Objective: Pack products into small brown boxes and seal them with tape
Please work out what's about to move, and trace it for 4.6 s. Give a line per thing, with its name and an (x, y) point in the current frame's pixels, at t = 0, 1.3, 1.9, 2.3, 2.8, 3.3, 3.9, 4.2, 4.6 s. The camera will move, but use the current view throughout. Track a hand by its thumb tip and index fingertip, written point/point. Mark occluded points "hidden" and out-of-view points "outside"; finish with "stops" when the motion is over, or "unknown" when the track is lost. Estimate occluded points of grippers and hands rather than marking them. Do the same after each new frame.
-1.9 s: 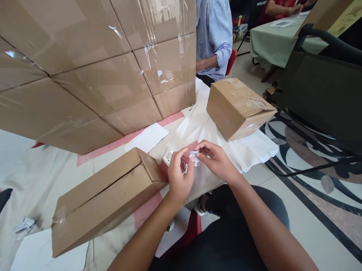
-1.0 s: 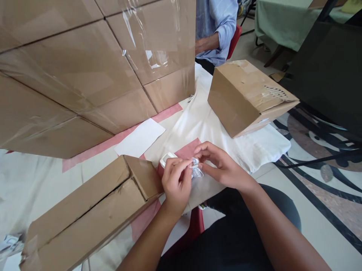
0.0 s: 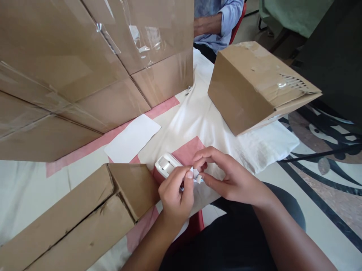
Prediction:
crumpled bunch of white labels: (196, 176) (193, 174) (194, 173) (193, 175) (190, 173) (191, 169) (203, 160) stops
left hand: (189, 173)/(196, 175) (183, 173)/(185, 171) (182, 172)/(184, 171) (180, 172)/(183, 170) (179, 170)/(182, 170) (176, 169)/(180, 171) (167, 167)/(170, 173) (168, 168)/(172, 172) (171, 169)/(175, 171)
right hand: (201, 175)/(192, 165) (196, 169)/(193, 163) (197, 169)/(195, 165) (198, 171)/(187, 179) (200, 171)/(187, 177) (199, 169)/(198, 174) (207, 154)/(208, 152) (202, 152)/(200, 151) (201, 153)/(196, 155)

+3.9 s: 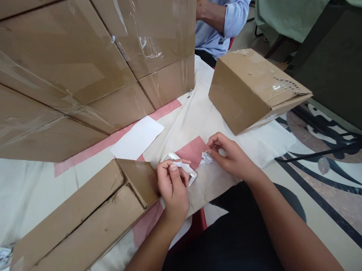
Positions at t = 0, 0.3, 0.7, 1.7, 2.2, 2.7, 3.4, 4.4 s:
small white sticker label: (182, 166) (182, 166) (186, 167) (182, 174) (180, 169) (186, 169) (191, 171) (191, 175)
left hand: (173, 164)/(176, 169) (174, 164)/(177, 169) (176, 166)/(180, 168) (176, 169)/(180, 172) (177, 169)/(181, 170) (180, 171)/(186, 171) (174, 182)/(182, 178) (187, 177)/(188, 176)
right hand: (209, 152)/(210, 150) (204, 151)/(202, 150) (203, 151)/(199, 153) (205, 146)/(202, 149) (205, 156)/(203, 161) (204, 159)/(199, 159) (193, 169)/(198, 176) (195, 169)/(196, 178)

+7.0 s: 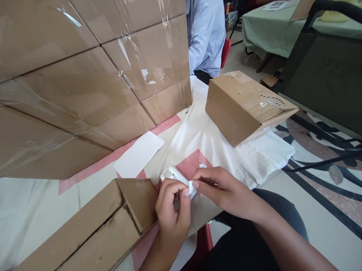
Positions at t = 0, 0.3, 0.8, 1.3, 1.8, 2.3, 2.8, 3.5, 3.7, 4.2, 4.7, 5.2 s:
long closed brown cardboard box: (90, 228) (90, 228) (90, 228) (95, 236) (94, 260) (94, 260) (94, 259) (93, 261) (93, 261) (92, 261) (92, 260) (93, 254)
small white sticker label: (191, 187) (192, 186) (192, 183) (180, 168) (151, 201) (149, 215) (147, 221) (147, 225) (148, 224) (148, 222) (148, 220) (148, 218)
left hand: (185, 191)/(188, 193) (189, 190)/(190, 192) (186, 184)/(190, 189) (95, 253)/(83, 218) (88, 258)/(85, 217) (91, 255)/(87, 216) (91, 255)/(86, 216) (93, 254)/(87, 216) (93, 255)/(88, 217) (93, 254)/(86, 217) (95, 256)/(88, 216) (93, 255)/(85, 214)
right hand: (192, 185)/(198, 197) (193, 187)/(194, 195) (192, 189)/(192, 194) (184, 166)/(184, 170) (157, 208)/(150, 213) (155, 216)/(150, 225) (153, 238)/(143, 231) (158, 255)/(138, 240) (161, 246)/(145, 228) (153, 251)/(142, 220) (152, 249)/(142, 218) outside/(138, 233)

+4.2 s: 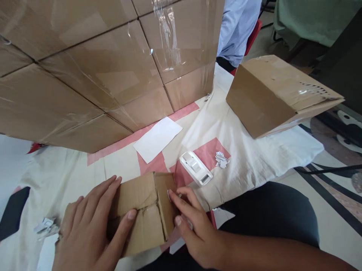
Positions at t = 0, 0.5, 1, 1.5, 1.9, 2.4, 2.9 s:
long closed brown cardboard box: (126, 217) (126, 217) (125, 214) (124, 216) (116, 229) (119, 237) (117, 249)
right hand: (177, 217)/(167, 191) (176, 216)/(167, 190) (176, 235)/(166, 200) (179, 225)/(172, 206) (181, 232)/(171, 213) (180, 227)/(173, 216) (174, 228)/(170, 207)

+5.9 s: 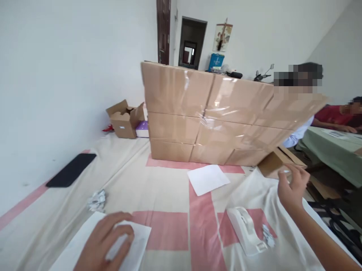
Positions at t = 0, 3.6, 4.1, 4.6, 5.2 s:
open brown cardboard box: hidden (191, 246) (185, 249) outside outside
red snack packet: hidden (192, 239) (186, 234) (192, 247) outside
left hand: (127, 230)/(130, 229) (187, 265)/(196, 223) (180, 250)/(184, 215) (190, 259)/(188, 239) outside/(189, 240)
right hand: (274, 168)/(277, 163) outside outside outside (230, 267)/(239, 264)

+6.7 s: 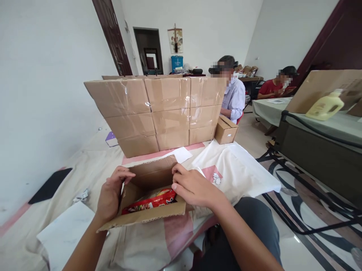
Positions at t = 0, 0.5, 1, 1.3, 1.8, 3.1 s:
open brown cardboard box: (150, 192) (155, 190) (153, 204) (152, 200) (150, 203) (140, 200)
red snack packet: (150, 202) (158, 196) (162, 202) (159, 199) (157, 198) (143, 202)
left hand: (108, 176)/(132, 179) (118, 183)/(142, 184) (158, 205)/(161, 200) (146, 197)/(149, 201) (146, 199)/(151, 197) (128, 202)/(134, 196)
right hand: (172, 186)/(178, 191) (183, 175)/(179, 183) (178, 185)/(181, 194) (178, 184)/(176, 192) (175, 186)/(172, 192) (160, 188)/(166, 190)

